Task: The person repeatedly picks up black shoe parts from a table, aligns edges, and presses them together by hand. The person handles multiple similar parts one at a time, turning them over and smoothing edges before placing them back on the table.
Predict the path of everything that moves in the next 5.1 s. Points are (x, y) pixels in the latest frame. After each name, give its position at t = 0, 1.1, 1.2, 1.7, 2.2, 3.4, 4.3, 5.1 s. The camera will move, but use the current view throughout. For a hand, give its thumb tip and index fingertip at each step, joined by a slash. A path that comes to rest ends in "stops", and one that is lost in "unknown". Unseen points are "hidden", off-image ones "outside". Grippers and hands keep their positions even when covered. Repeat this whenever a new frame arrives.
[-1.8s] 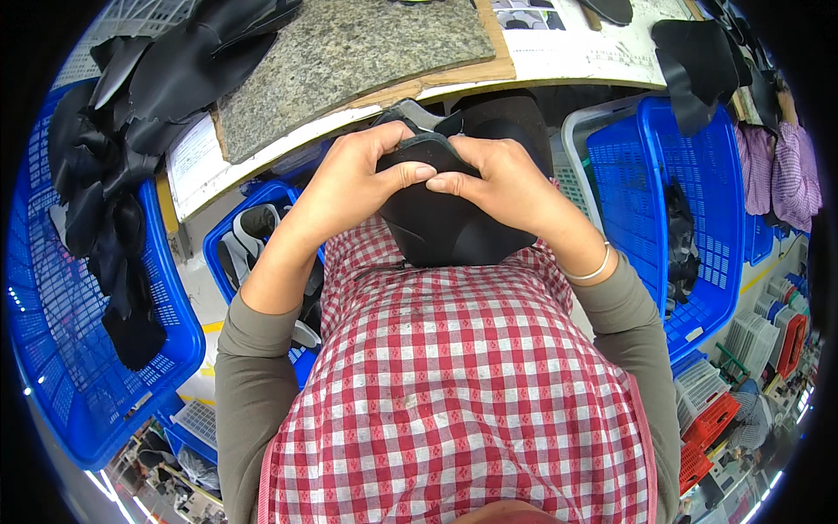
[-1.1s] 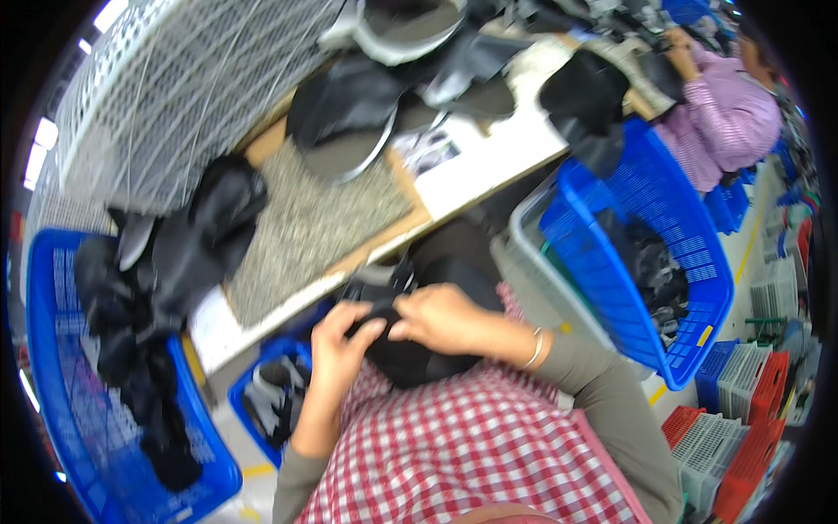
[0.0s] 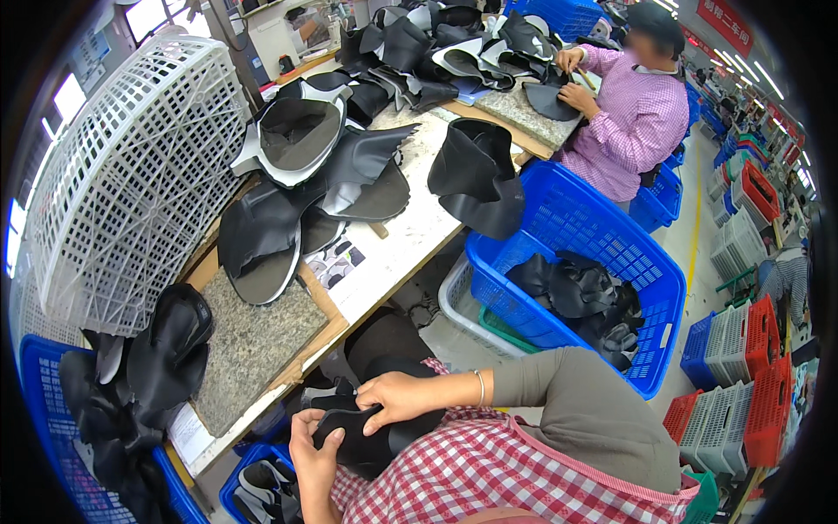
black leather shoe upper: (364, 432) (283, 454) (256, 471) (280, 469) (346, 399) (352, 385) (340, 400) (320, 404)
left hand: (342, 432)/(321, 410) (172, 428)/(189, 438) (118, 410)/(143, 434) (252, 364)/(263, 380) (307, 431)/(305, 410) (320, 409)/(345, 423) (337, 399)/(318, 383) (271, 401)/(271, 402)
right hand: (368, 433)/(372, 411) (336, 404)/(337, 407) (334, 359)/(326, 358) (327, 420)/(314, 401) (384, 353)/(378, 343) (346, 425)/(342, 410) (345, 397)/(353, 382) (357, 378)/(360, 370)

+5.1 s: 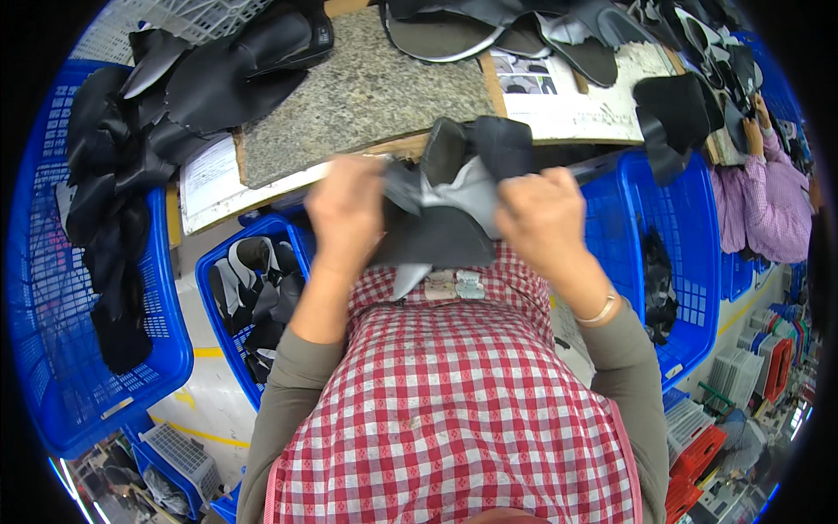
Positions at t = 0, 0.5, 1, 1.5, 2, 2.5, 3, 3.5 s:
black leather shoe upper: (443, 203) (436, 245) (420, 228) (382, 235) (399, 236) (415, 219) (421, 221) (429, 227)
left hand: (371, 168)/(373, 168) (382, 179)/(391, 168) (376, 281)/(389, 238) (335, 198)/(330, 209) (386, 234)/(396, 211) (407, 251)/(407, 245) (412, 262)/(413, 255) (414, 280)/(424, 273)
right hand: (506, 199)/(520, 194) (521, 194)/(506, 148) (481, 224)/(484, 190) (465, 254)/(463, 210) (490, 270)/(471, 259) (495, 250)/(490, 233) (493, 259)/(483, 239) (490, 266)/(482, 242)

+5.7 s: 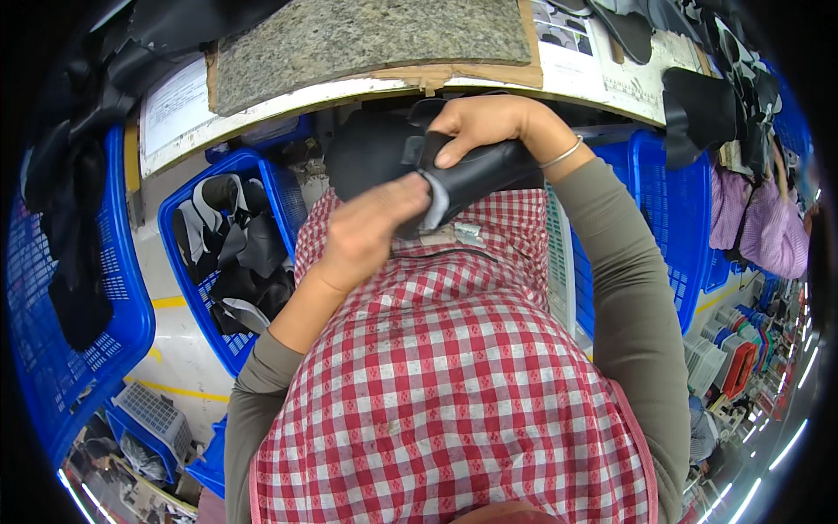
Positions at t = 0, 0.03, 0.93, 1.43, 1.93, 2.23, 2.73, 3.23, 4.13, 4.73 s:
black leather shoe upper: (426, 164) (424, 164) (443, 183) (442, 194) (446, 195) (447, 194) (439, 182) (441, 183) (444, 185) (458, 185)
left hand: (396, 208)/(408, 187) (407, 220)/(426, 203) (445, 161)/(445, 159) (438, 163)/(439, 158) (442, 173)/(450, 158) (448, 178)/(452, 162) (414, 195)/(419, 174) (444, 196)/(448, 178) (442, 193)/(457, 167) (457, 177)/(469, 153)
right hand: (428, 185)/(421, 170) (433, 179)/(428, 169) (480, 192)/(477, 180) (468, 188)/(477, 163) (467, 181)/(479, 153) (463, 179)/(476, 151) (474, 180)/(477, 144) (471, 186)/(477, 150) (480, 171)/(482, 144) (473, 176)/(481, 166)

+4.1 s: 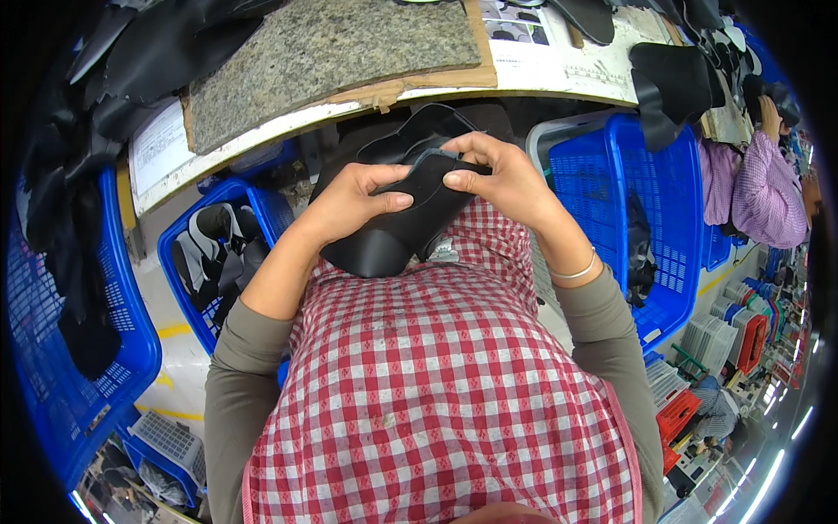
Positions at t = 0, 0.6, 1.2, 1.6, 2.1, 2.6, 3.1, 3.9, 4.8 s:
black leather shoe upper: (406, 196) (413, 196) (413, 198) outside hidden hidden hidden hidden hidden
black leather shoe upper: hidden outside outside outside outside outside outside (434, 32) (438, 40)
left hand: (410, 204)/(423, 177) (419, 187)/(430, 162) (395, 224)/(397, 201) (363, 82)/outside unknown
right hand: (443, 178)/(445, 151) (436, 184)/(445, 173) (460, 217)/(467, 198) (431, 67)/(431, 58) (441, 121)/(433, 112) outside (400, 32)/outside outside (472, 76)/(464, 63)

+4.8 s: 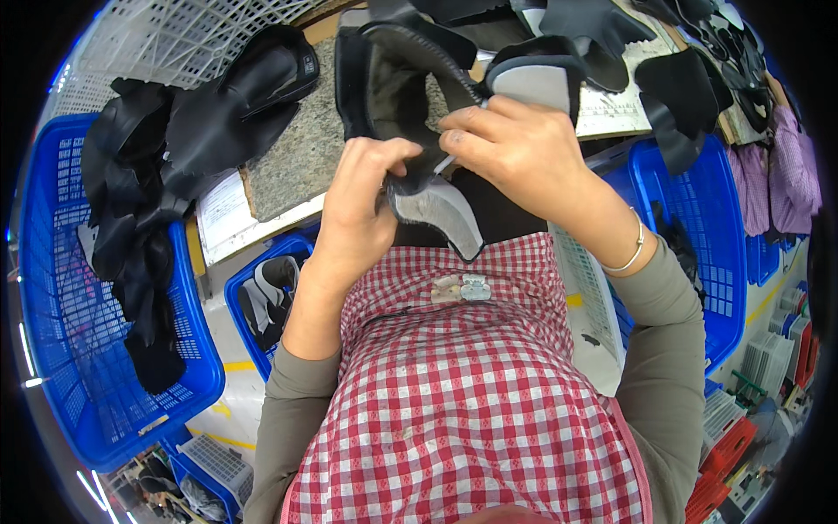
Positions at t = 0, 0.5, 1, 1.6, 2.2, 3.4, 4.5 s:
black leather shoe upper: (432, 124) (461, 150) (449, 154) (435, 130) (395, 109) (417, 74) (386, 133)
left hand: (391, 194)/(416, 165) (422, 215)/(427, 196) (409, 223)/(413, 199) (371, 170)/(392, 147) (434, 182)/(463, 156) (398, 151)/(424, 123) (350, 156)/(368, 146)
right hand: (466, 152)/(456, 143) (488, 198)/(479, 186) (486, 196)/(478, 183) (456, 180)/(448, 164) (463, 155)/(455, 131) (450, 93)/(442, 93) (423, 152)/(423, 153)

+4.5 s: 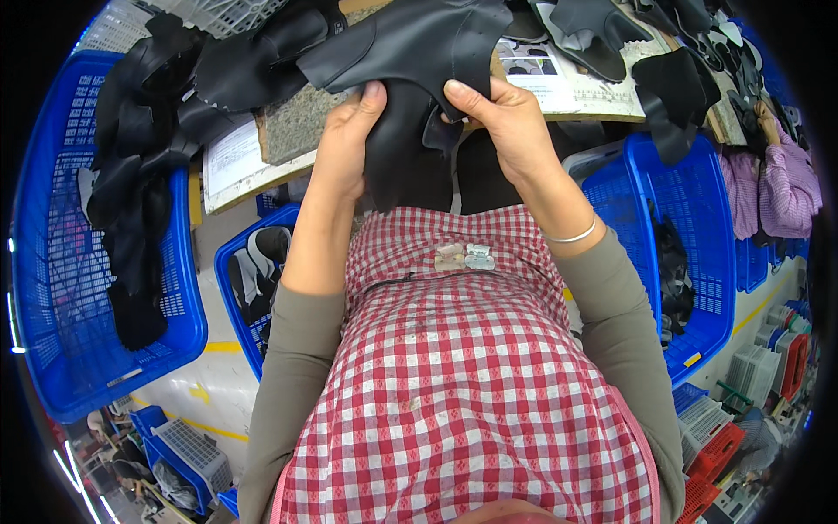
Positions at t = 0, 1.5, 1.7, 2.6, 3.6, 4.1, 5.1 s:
black leather shoe upper: (412, 79) (449, 194) (447, 194) (448, 198) (438, 232) (482, 234) (483, 221)
left hand: (379, 91)/(392, 92) (443, 219)/(444, 215) (444, 222)/(448, 215) (440, 218)/(446, 210) (419, 205)/(419, 208) (463, 209)/(477, 198) (458, 215)/(457, 192)
right hand: (448, 93)/(445, 99) (467, 225)/(478, 221) (468, 221)/(479, 222) (458, 224)/(470, 226) (459, 226)/(480, 218) (495, 254)/(497, 239) (481, 228)/(487, 214)

